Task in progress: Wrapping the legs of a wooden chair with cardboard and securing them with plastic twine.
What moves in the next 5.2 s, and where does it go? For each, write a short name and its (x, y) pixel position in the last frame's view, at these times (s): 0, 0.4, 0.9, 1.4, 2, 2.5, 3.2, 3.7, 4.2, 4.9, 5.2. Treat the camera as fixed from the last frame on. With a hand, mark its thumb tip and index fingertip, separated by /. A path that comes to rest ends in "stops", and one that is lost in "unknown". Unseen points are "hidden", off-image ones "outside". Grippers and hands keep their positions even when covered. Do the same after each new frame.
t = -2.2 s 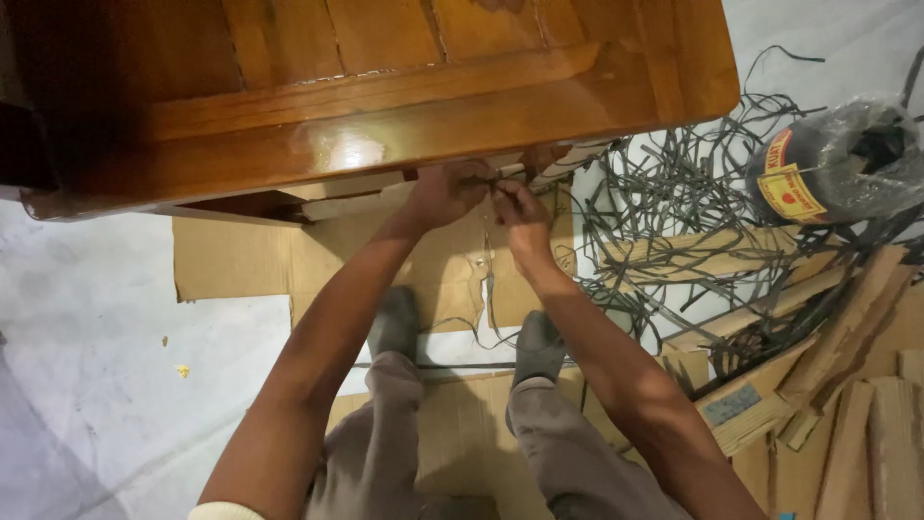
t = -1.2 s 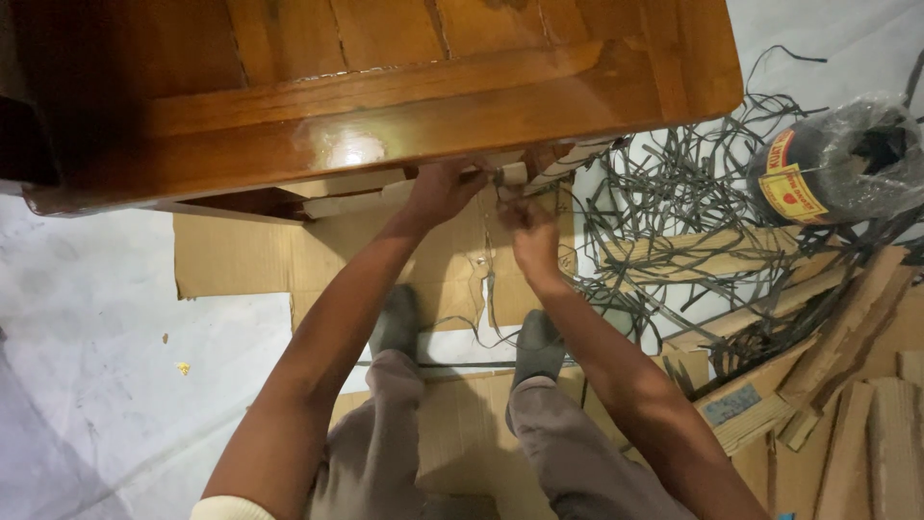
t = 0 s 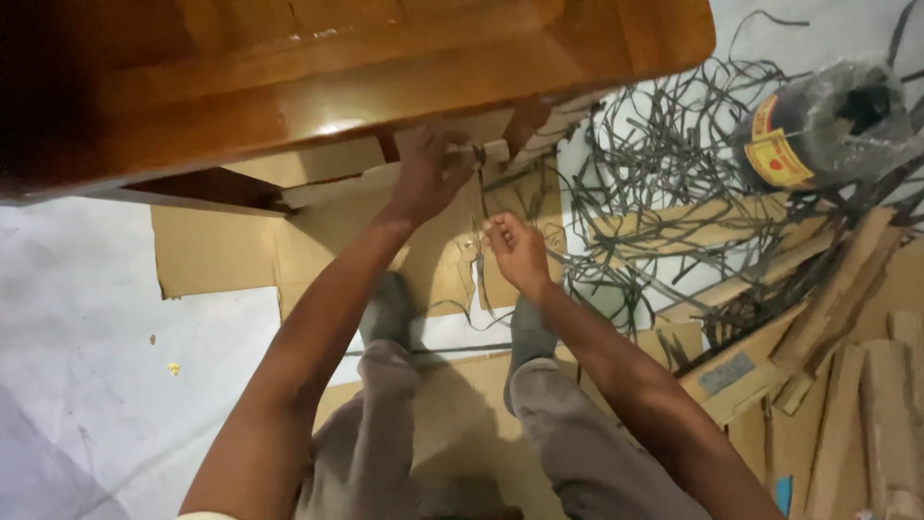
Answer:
folded cardboard strip: (387, 176) (395, 157) stops
short black twine piece: (481, 166) (478, 143) stops
short black twine piece: hidden hidden (539, 235) (534, 239) (513, 227) (502, 237) (500, 229) (519, 221) (491, 213) (457, 230) (454, 234)
left hand: (470, 166)/(466, 143) (469, 205)/(468, 172) (488, 246)/(497, 236) (487, 252)/(496, 248) (504, 233)/(506, 218) (495, 218)/(496, 216) (488, 216)/(491, 217) (492, 227)/(488, 232) (489, 206)/(491, 208) (442, 179)/(453, 185) (445, 183)/(456, 191)
right hand: (489, 225)/(488, 226) (504, 249)/(502, 251) (551, 241)/(551, 228) (548, 246)/(552, 234) (523, 238)/(526, 234) (507, 253)/(511, 253) (518, 241)/(509, 237) (558, 198)/(552, 202) (507, 228)/(498, 226) (478, 245)/(474, 251) (471, 239)/(463, 236)

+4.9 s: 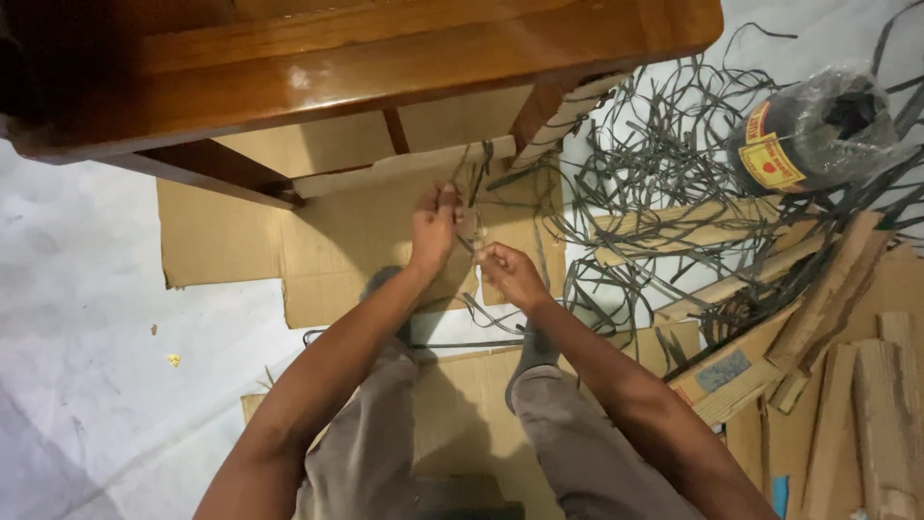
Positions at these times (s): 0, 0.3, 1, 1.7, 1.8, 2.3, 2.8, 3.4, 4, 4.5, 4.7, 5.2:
short black twine piece: (462, 238) (459, 243) (460, 208) (466, 216) (469, 215) (463, 221) (456, 212) (452, 205) (437, 163) (446, 160) stops
left hand: (449, 189)/(460, 195) (452, 193)/(463, 201) (460, 210)/(459, 203) (442, 171)/(443, 150) (442, 170)/(443, 150) (442, 163)/(440, 149) (444, 159)/(443, 148) (439, 153)/(437, 150) (431, 160)/(430, 163) (438, 171)/(441, 167) (438, 173)/(442, 169) (439, 171)/(443, 157)
right hand: (482, 255)/(478, 259) (476, 248)/(468, 245) (476, 243)/(472, 246) (467, 222)/(464, 229) (463, 209)/(457, 211) (457, 185)/(450, 179) (453, 179)/(450, 168) (454, 182)/(444, 179) (453, 168)/(449, 173) (452, 144)/(452, 156) (449, 139)/(450, 157) (464, 137)/(456, 156)

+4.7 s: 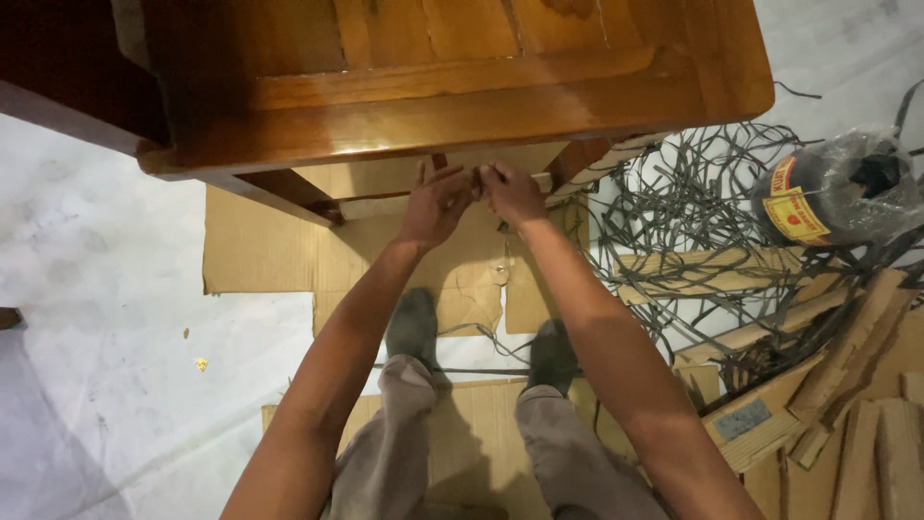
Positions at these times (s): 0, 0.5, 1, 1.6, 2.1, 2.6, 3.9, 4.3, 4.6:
left hand: (469, 195)/(473, 192) (470, 194)/(475, 181) (472, 187)/(472, 183) (468, 177)/(470, 172) (470, 173)/(467, 171) (469, 176)/(466, 173) (475, 199)/(479, 191) (471, 199)/(475, 197) (468, 194)/(471, 186)
right hand: (483, 164)/(481, 180) (496, 163)/(485, 179) (499, 206)/(496, 201) (475, 201)/(469, 197) (475, 213)/(473, 214) (484, 220)/(480, 222) (482, 212)/(484, 201) (488, 194)/(498, 194) (487, 193)/(493, 196)

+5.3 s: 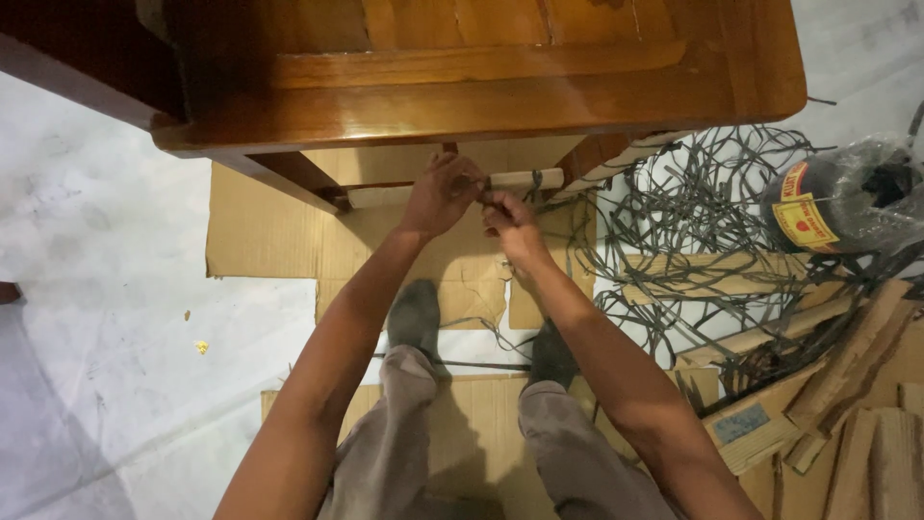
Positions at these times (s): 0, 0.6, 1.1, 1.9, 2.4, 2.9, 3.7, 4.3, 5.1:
left hand: (479, 186)/(478, 182) (482, 206)/(481, 188) (484, 206)/(477, 195) (474, 177)/(468, 174) (470, 165)/(467, 165) (473, 173)/(467, 170) (475, 176)/(469, 173) stops
right hand: (487, 209)/(481, 199) (497, 205)/(492, 199) (497, 203)/(492, 196) (493, 210)/(495, 208) (495, 216)/(494, 209) (496, 213)/(495, 208) (479, 183)/(486, 180) (487, 187)/(487, 189) (485, 188)/(489, 177)

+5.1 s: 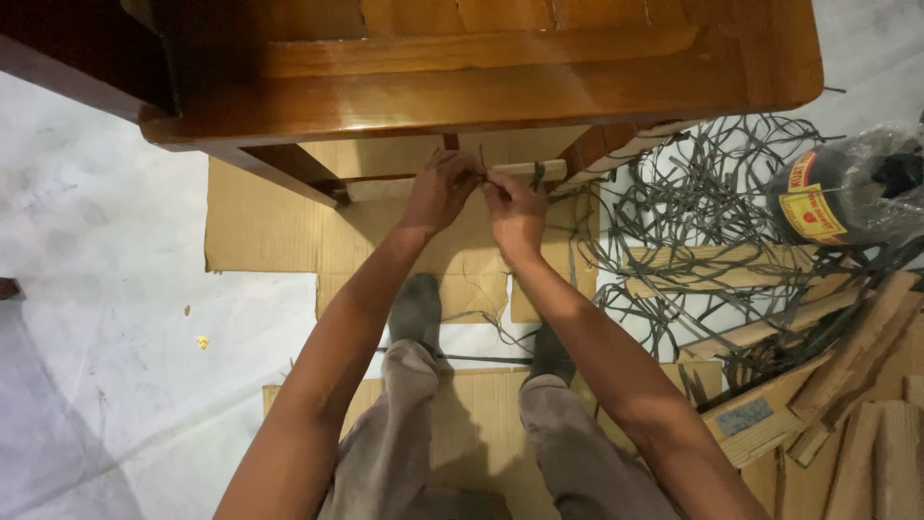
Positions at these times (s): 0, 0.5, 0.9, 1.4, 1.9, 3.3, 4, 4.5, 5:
left hand: (478, 176)/(477, 171) (475, 177)/(476, 170) (474, 176)/(475, 170) (474, 181)/(476, 170) (472, 178)/(474, 169) (481, 178)/(477, 163) (568, 307)/(572, 302) unknown
right hand: (487, 185)/(491, 174) (486, 184)/(488, 177) (489, 187)/(487, 180) (487, 188)/(486, 183) (487, 194)/(490, 193) (521, 245)/(521, 240) (591, 238)/(586, 232) stops

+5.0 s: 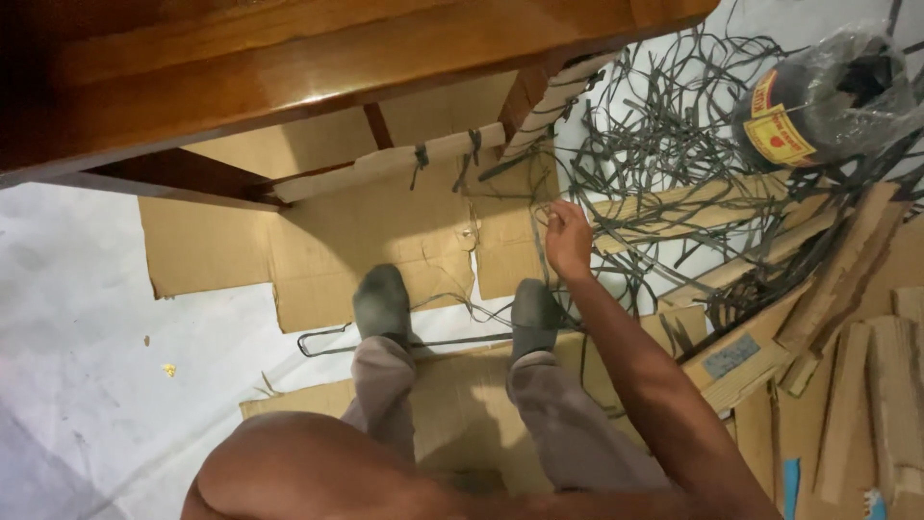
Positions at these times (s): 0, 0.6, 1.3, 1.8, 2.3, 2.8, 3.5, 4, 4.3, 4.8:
varnished wooden chair: (346, 51) (346, 51) (346, 51) (346, 51) (346, 51) (346, 51) (346, 51) (346, 51) (346, 51) outside
folded cardboard strip: (391, 162) (391, 162) (391, 162) (391, 162) (391, 162) (402, 166) (401, 162) (395, 170) (394, 169) (422, 170)
short black twine piece: (541, 217) (501, 230) (425, 228) (380, 230) (390, 215) (432, 234) (425, 204) (462, 228) (459, 206) (462, 200)
left hand: outside (497, 232)/(489, 231) (382, 212)/(391, 219) (340, 212)/(347, 224) (393, 226)/(392, 230) (392, 184)/(373, 131) (388, 182)/(372, 164) (366, 190)/(342, 170) (367, 185)/(345, 182) (394, 189)/(375, 184)
right hand: (554, 215)/(551, 208) (507, 237)/(514, 222) (482, 248)/(483, 253) (506, 222)/(509, 216) (428, 238)/(426, 248) (438, 236)/(439, 243) (427, 199)/(420, 202) (471, 155)/(468, 174) (468, 149)/(465, 174) (494, 146)/(490, 172)

